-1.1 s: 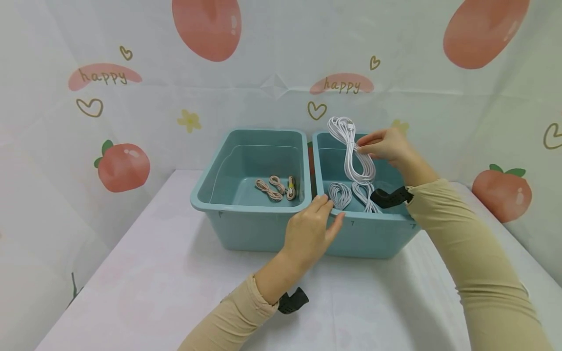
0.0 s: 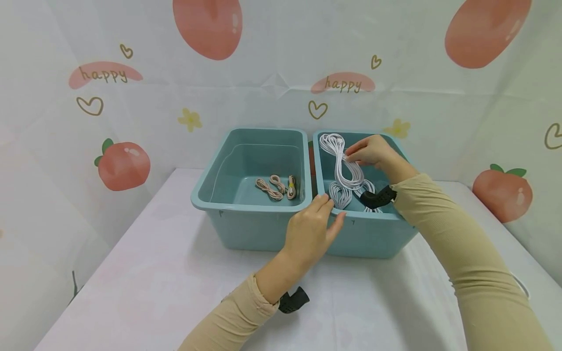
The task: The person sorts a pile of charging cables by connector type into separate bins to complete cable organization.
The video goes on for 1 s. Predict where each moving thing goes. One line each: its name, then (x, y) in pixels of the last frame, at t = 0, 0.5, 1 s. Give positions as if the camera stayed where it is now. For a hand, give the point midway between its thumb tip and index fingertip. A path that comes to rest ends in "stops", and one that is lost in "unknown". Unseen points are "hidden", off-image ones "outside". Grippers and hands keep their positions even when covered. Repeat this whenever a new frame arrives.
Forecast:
coiled white cable bundle: (340, 160) (330, 187) (330, 187)

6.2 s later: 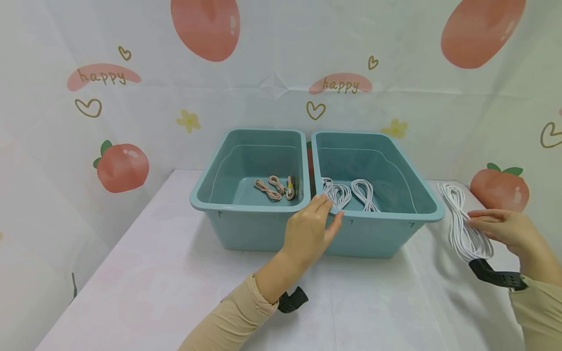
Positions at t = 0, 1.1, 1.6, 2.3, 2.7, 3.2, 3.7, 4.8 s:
thick coiled white cable bundle: hidden hidden (458, 184) (452, 164) (435, 157) (411, 153) (387, 149) (360, 154)

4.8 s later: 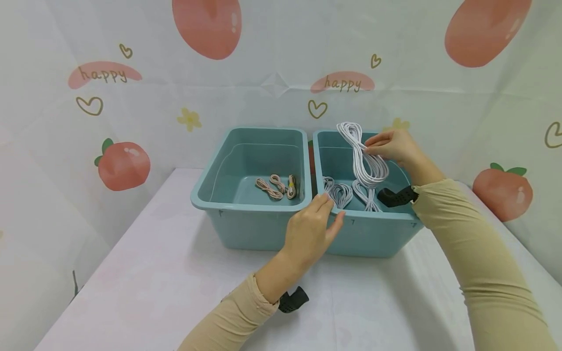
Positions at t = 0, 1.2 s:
thick coiled white cable bundle: (362, 153) (355, 193)

